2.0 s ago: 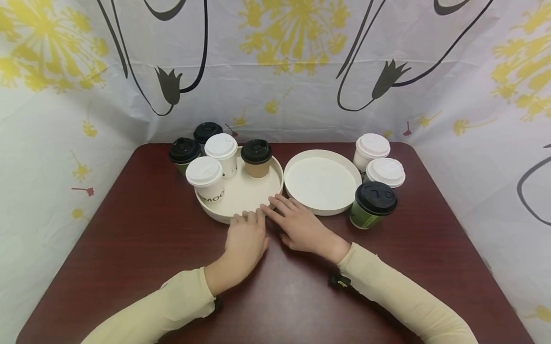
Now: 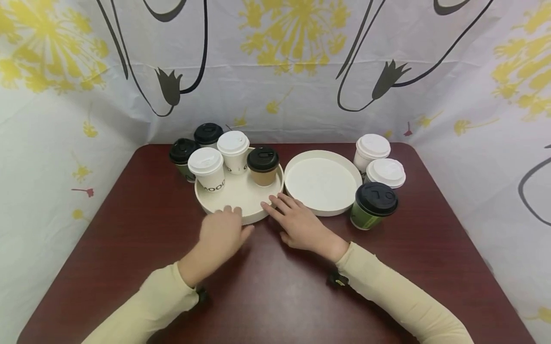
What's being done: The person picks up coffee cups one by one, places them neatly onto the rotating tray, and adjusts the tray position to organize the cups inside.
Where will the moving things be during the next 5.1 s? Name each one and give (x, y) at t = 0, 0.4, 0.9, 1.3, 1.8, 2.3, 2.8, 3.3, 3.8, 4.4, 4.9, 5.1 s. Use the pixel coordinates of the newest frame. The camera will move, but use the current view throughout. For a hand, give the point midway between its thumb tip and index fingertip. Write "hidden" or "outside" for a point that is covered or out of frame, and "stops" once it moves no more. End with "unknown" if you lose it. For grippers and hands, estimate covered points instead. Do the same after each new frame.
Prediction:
green cup with black lid: (184, 159) (184, 159) (184, 159) (187, 160) (189, 160) (187, 159) (181, 162) (175, 170) (178, 179) (195, 185) (220, 186) (224, 186)
left hand: (247, 223) (199, 159) (185, 149) (193, 152) (196, 151) (197, 151) (187, 150) (182, 155) (183, 166) (203, 171) (224, 177) (228, 179)

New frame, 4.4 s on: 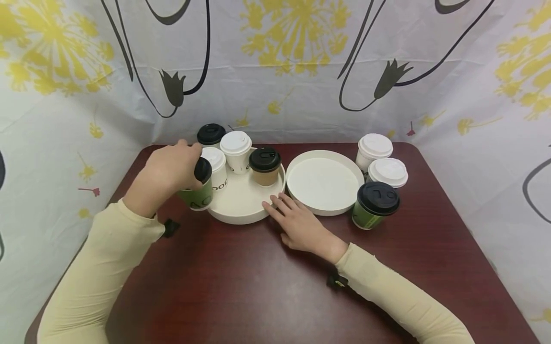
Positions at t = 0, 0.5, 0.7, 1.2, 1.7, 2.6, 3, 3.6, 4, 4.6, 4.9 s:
green cup with black lid: (196, 183) (220, 184) (225, 185) (225, 188) (225, 190) (223, 192) stops
left hand: (205, 170) (226, 176) (230, 178) (232, 181) (232, 184) (229, 186) (229, 186) (229, 186) (248, 188) (256, 224) (255, 227)

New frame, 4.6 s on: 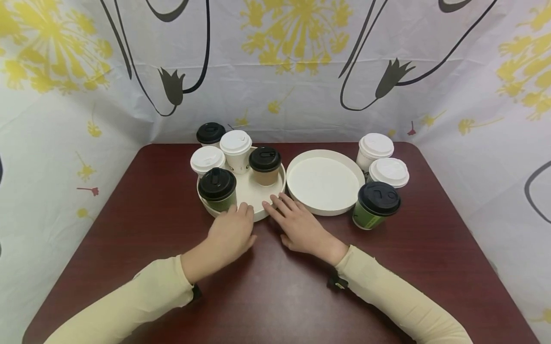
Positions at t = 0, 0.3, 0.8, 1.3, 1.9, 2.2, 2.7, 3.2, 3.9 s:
green cup with black lid: (220, 191) (220, 191) (220, 191) (217, 189) (213, 185) (212, 183) (210, 177) stops
brown cup with black lid: (265, 165) (265, 165) (265, 166) (266, 168) (266, 173) (266, 174) (264, 180) stops
white cup with white lid: (208, 162) (208, 162) (208, 163) (211, 161) (216, 157) (218, 155) (224, 154) stops
white cup with white lid: (236, 151) (236, 151) (237, 151) (240, 151) (247, 150) (249, 150) (255, 150) stops
left hand: (256, 224) (256, 228) (254, 229) (248, 231) (252, 231) (251, 232) (239, 226) (206, 139) (208, 131)

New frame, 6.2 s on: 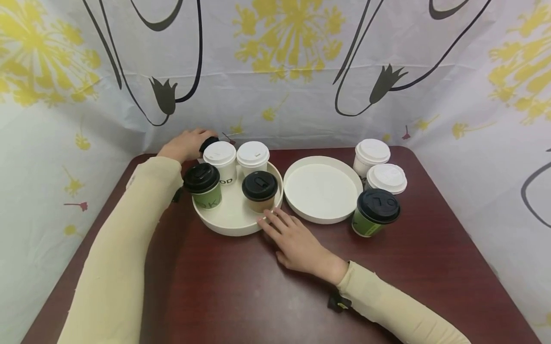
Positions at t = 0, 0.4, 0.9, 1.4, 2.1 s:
white cup with black lid: (208, 147) (207, 147) (204, 148) (194, 154) (179, 158)
left hand: (217, 146) (216, 146) (212, 143) (200, 149) (189, 147)

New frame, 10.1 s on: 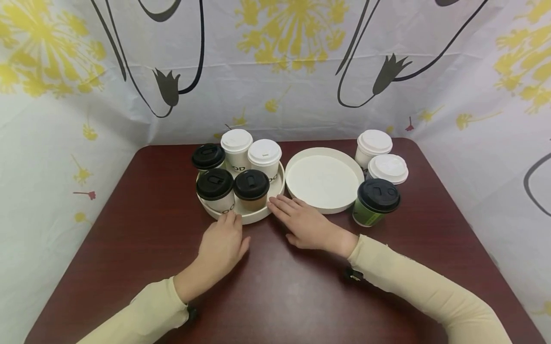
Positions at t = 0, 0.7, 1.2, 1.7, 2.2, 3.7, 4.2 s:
green cup with black lid: (209, 161) (215, 156) (220, 154) stops
white cup with black lid: (217, 191) (212, 187) (209, 183) stops
brown cup with black lid: (251, 190) (245, 193) (239, 194) stops
white cup with white lid: (237, 150) (244, 149) (249, 149) stops
white cup with white lid: (265, 160) (267, 167) stops
left hand: (249, 228) (259, 227) (251, 227) (255, 226) (289, 226) (312, 218) (311, 218)
right hand: (283, 219) (280, 224) (285, 218) (285, 218) (298, 209) (380, 194) (379, 195)

